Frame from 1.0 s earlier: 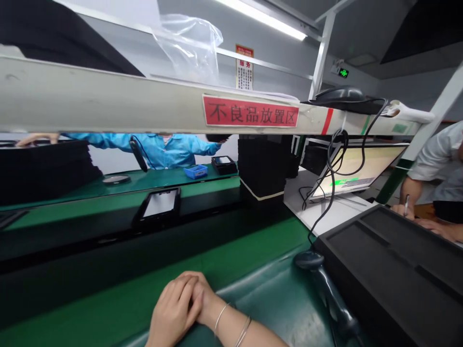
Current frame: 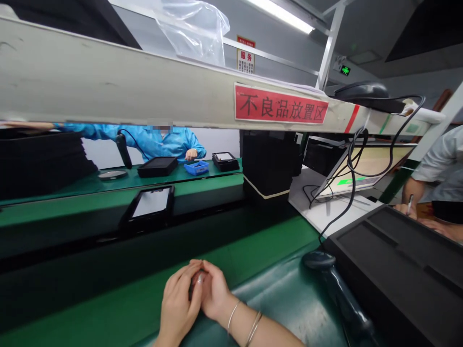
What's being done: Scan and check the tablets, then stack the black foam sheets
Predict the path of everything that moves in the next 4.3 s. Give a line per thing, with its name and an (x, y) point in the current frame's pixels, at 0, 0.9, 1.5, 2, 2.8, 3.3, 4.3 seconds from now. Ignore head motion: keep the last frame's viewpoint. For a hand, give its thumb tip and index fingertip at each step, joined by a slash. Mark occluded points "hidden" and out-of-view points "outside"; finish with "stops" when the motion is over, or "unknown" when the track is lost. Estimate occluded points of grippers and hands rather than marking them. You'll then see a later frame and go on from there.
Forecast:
left hand: (198, 281)/(200, 268) (199, 284)/(205, 278) (198, 283)/(205, 277) (200, 283)/(205, 278) (194, 274)/(192, 283) (189, 273)/(189, 279) (190, 274)/(188, 279)

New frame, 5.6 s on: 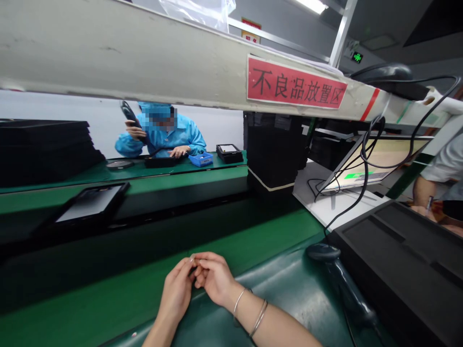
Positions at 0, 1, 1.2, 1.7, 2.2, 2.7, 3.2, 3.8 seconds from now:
left hand: (197, 258)/(197, 265) (201, 256)/(200, 264) (203, 258)/(199, 259) (199, 256)/(199, 260) (203, 258)/(199, 259) (198, 255)/(195, 268) (198, 258)/(200, 254) (26, 327)/outside
right hand: (198, 262)/(194, 257) (198, 258)/(199, 259) (199, 258)/(201, 258) (199, 259)/(194, 261) (202, 257)/(196, 260) (192, 267)/(189, 276) (197, 269)/(194, 263) (188, 285)/(189, 290)

